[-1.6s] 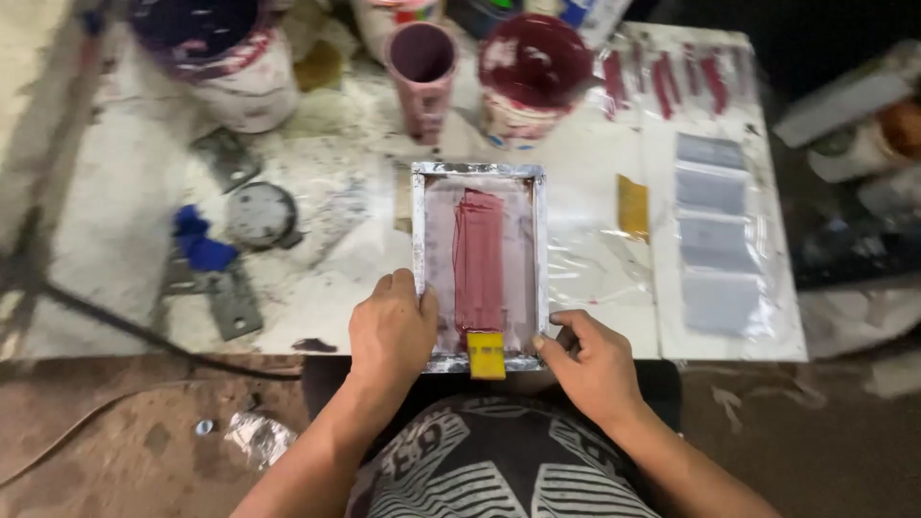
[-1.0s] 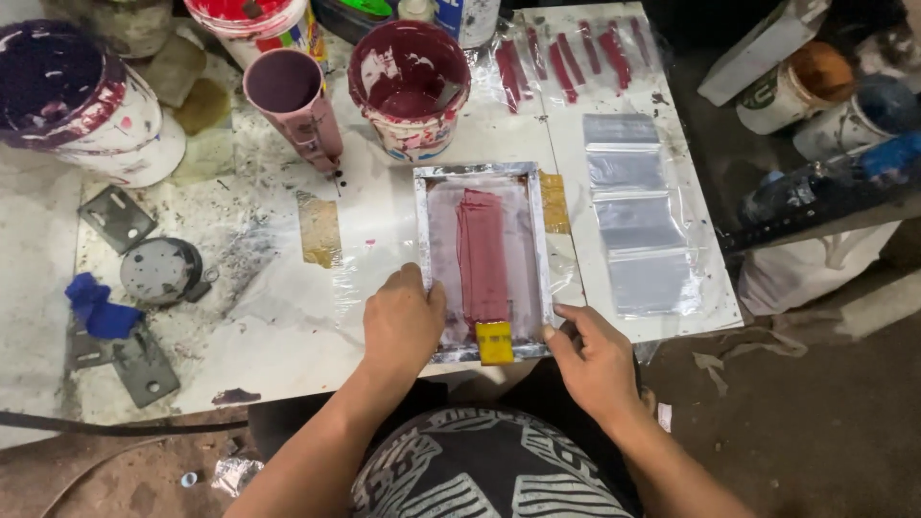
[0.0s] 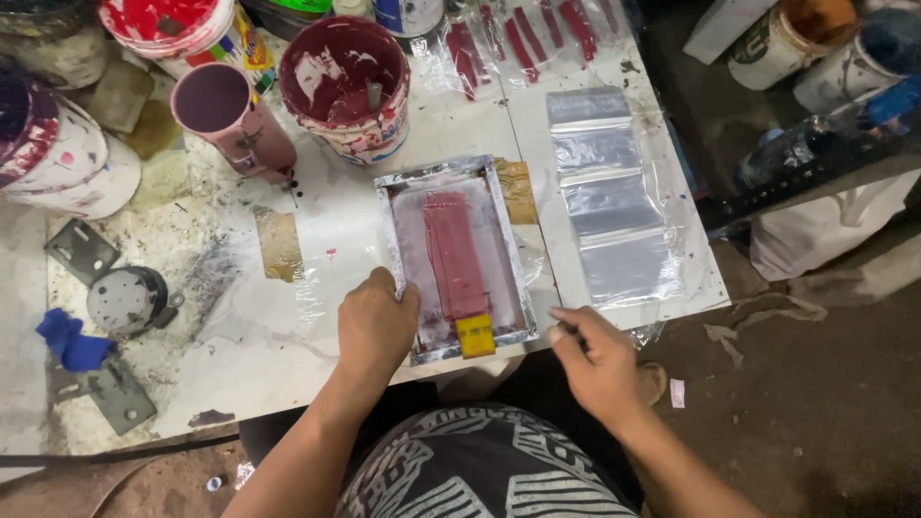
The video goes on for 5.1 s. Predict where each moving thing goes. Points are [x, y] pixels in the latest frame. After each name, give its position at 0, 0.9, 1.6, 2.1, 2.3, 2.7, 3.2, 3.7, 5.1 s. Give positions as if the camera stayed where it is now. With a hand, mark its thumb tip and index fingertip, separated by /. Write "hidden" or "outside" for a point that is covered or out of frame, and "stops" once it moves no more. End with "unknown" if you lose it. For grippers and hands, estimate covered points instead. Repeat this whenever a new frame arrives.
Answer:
small screen printing frame: [455, 259] [476, 257] [477, 257] [483, 255] [485, 256] [487, 257] stops
left hand: [410, 292]/[394, 303] [429, 286]/[411, 300] [431, 292]/[416, 297] [439, 291]/[423, 296] [439, 289]/[424, 295] [440, 290]/[424, 297] [439, 291]/[422, 296] [441, 290]/[423, 296] [373, 181]/[294, 140]
right hand: [548, 331]/[544, 314] [559, 333]/[556, 316] [557, 330]/[558, 316] [566, 329]/[565, 317] [567, 329]/[566, 317] [565, 328]/[565, 319] [565, 328]/[564, 318] [563, 325]/[564, 318] [442, 183]/[446, 148]

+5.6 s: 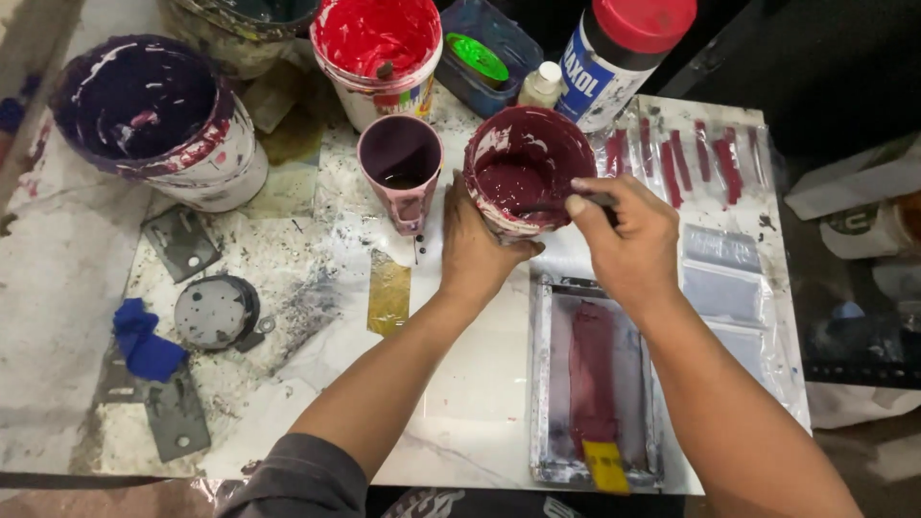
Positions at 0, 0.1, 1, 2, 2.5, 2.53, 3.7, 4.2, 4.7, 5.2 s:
bucket of maroon ink: [527, 173] [527, 170] [578, 215] [544, 380] [538, 404] [539, 406] [546, 411] [536, 403] [545, 410] [548, 397]
ink-stained metal stirring stick: [573, 206] [576, 203] [637, 271] [582, 480] [588, 511] [596, 494] [561, 492] [609, 484] [639, 469] [595, 483]
left hand: [543, 247]/[458, 171] [538, 248]/[454, 171] [483, 230]/[483, 206] [449, 344]/[505, 316] [449, 356]/[494, 336] [448, 360]/[491, 335] [463, 363]/[496, 340] [455, 353]/[490, 332] [462, 364]/[506, 333] [469, 351]/[501, 327]
right hand: [569, 198]/[572, 184] [585, 196]/[592, 170] [550, 299]/[581, 242] outside/[597, 503] outside outside outside outside/[615, 517] [648, 505]/[661, 488] outside/[606, 506]

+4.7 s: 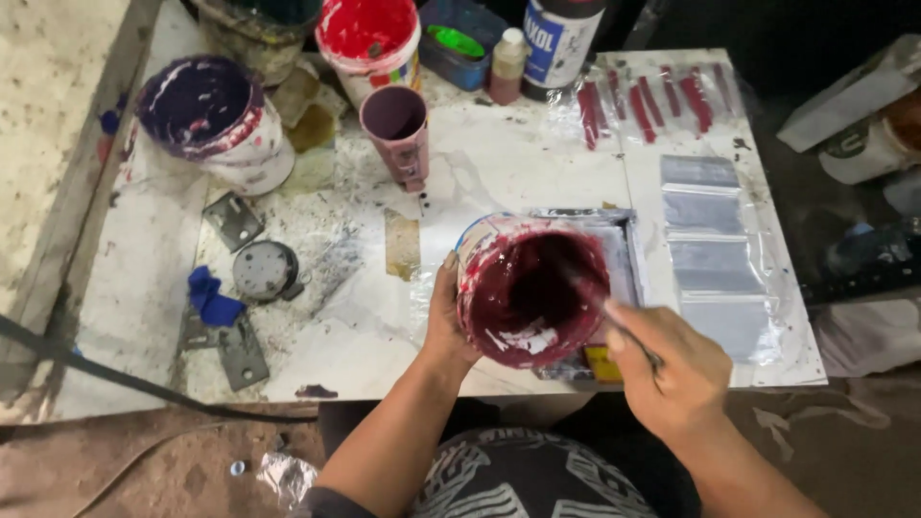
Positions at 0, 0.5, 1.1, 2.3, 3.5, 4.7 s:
ink-stained metal stirring stick: [607, 312] [580, 341] [577, 356] [555, 341] [563, 326] [673, 332]
right hand: [613, 332]/[616, 307] [587, 357]/[584, 346] [580, 370]/[573, 358] [567, 365]/[560, 346] [572, 362]/[569, 341] [813, 403]/[798, 400]

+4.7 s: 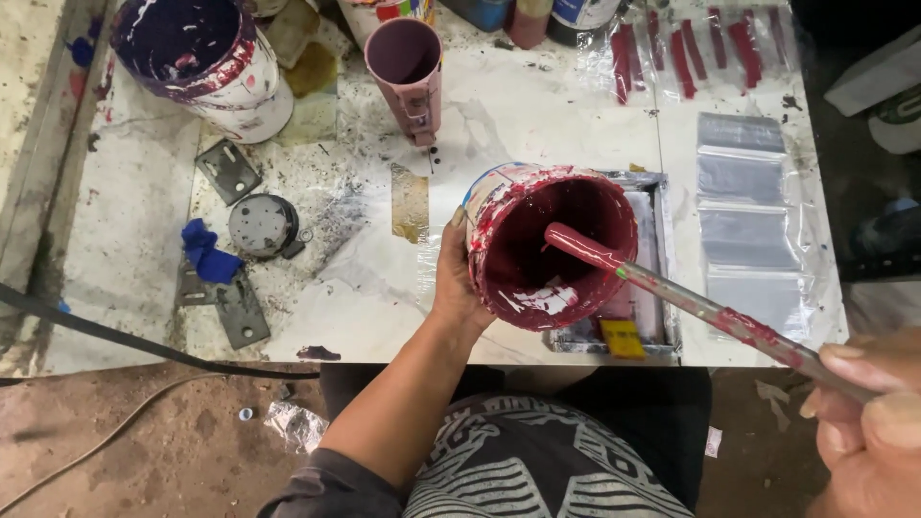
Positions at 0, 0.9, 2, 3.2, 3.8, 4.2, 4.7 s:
ink-stained metal stirring stick: [705, 309] [584, 288] [603, 321] [600, 324] [595, 322] [608, 274] [626, 282]
right hand: [859, 394]/[844, 391] [601, 321]/[592, 297] [613, 336]/[603, 323] [619, 339]/[608, 318] [602, 346]/[597, 329] [624, 301]/[614, 297] [636, 322]/[637, 305]

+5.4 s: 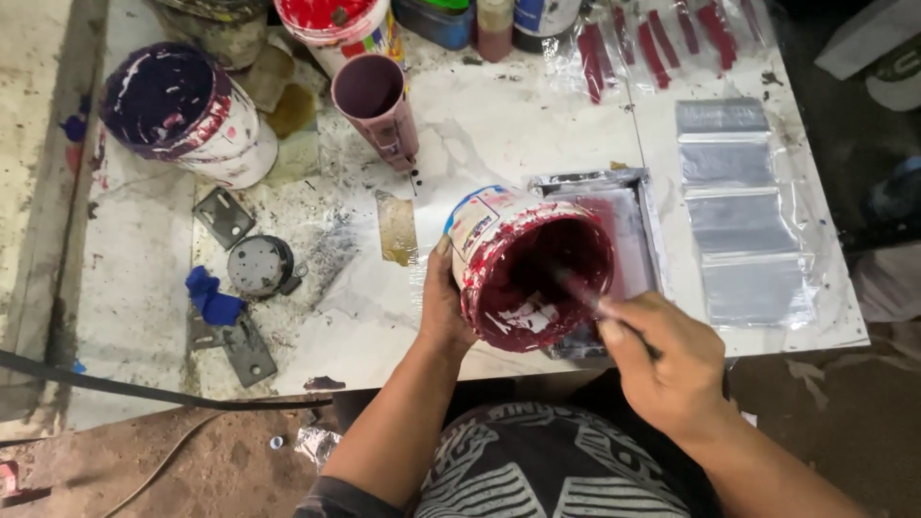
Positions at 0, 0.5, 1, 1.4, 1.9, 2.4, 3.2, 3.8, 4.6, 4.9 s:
bucket of maroon ink: [531, 269] [532, 264] [530, 267] [530, 267] [532, 269] [533, 266] [525, 265] [526, 241] [539, 202] [523, 194]
ink-stained metal stirring stick: [602, 307] [604, 313] [585, 333] [586, 326] [579, 332] [587, 310] [571, 336] [603, 320] [674, 244] [724, 238]
left hand: [451, 238]/[477, 220] [452, 230]/[485, 223] [450, 235]/[488, 220] [450, 235]/[483, 218] [455, 235]/[486, 218] [453, 234]/[489, 218] [448, 228]/[476, 214] [450, 221]/[478, 199] [458, 195]/[493, 183] [450, 197]/[472, 179]
right hand: [610, 326]/[606, 304] [610, 328]/[604, 311] [602, 344]/[589, 330] [595, 342]/[588, 334] [606, 356]/[593, 336] [619, 333]/[612, 315] [606, 349]/[600, 331] [675, 333]/[669, 318] [775, 265]/[761, 268] [825, 267]/[812, 269]

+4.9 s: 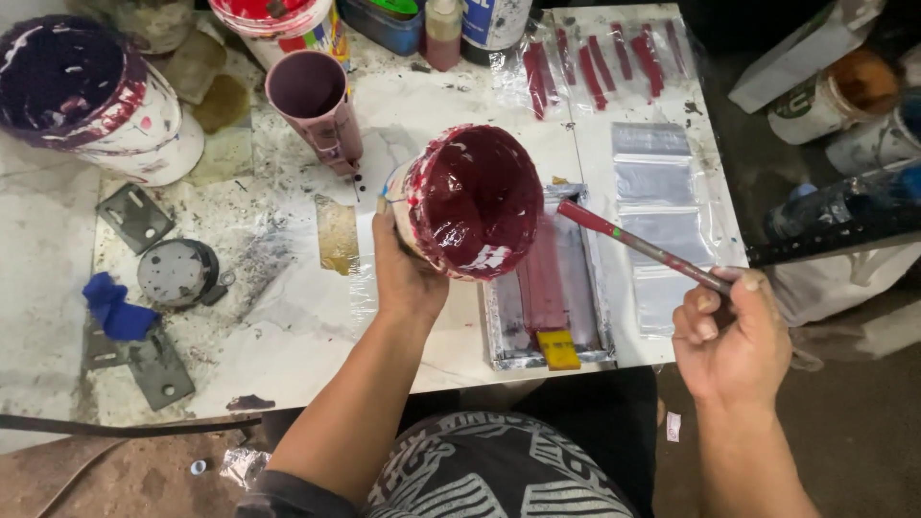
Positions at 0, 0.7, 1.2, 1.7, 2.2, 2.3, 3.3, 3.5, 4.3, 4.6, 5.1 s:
yellow squeegee: [557, 348] [557, 348] [557, 348] [557, 348] [557, 348] [557, 348] [557, 348] [557, 348] [553, 343] [549, 338] [571, 251]
bucket of maroon ink: [466, 201] [457, 213] [458, 219] [493, 227] [451, 145] [459, 109] [432, 91] stops
ink-stained metal stirring stick: [651, 250] [606, 268] [645, 254] [580, 282] [492, 77] stops
left hand: [392, 202]/[416, 184] [379, 210]/[411, 196] [375, 210]/[411, 195] [413, 211]/[445, 196] [379, 146]/[423, 135] [370, 118]/[400, 121] [389, 145]/[390, 130] [368, 183]/[372, 164] [460, 352]/[462, 328] [492, 327]/[492, 291] [519, 335]/[502, 276]
right hand: [736, 279]/[725, 281] [665, 283]/[658, 281] [734, 275]/[719, 272] [610, 304]/[606, 277] [476, 239]/[492, 185] [490, 199]/[496, 152] [481, 143]/[477, 101] [523, 159]/[526, 111] [558, 375]/[553, 351] [557, 348]/[549, 339] [584, 253]/[580, 241]

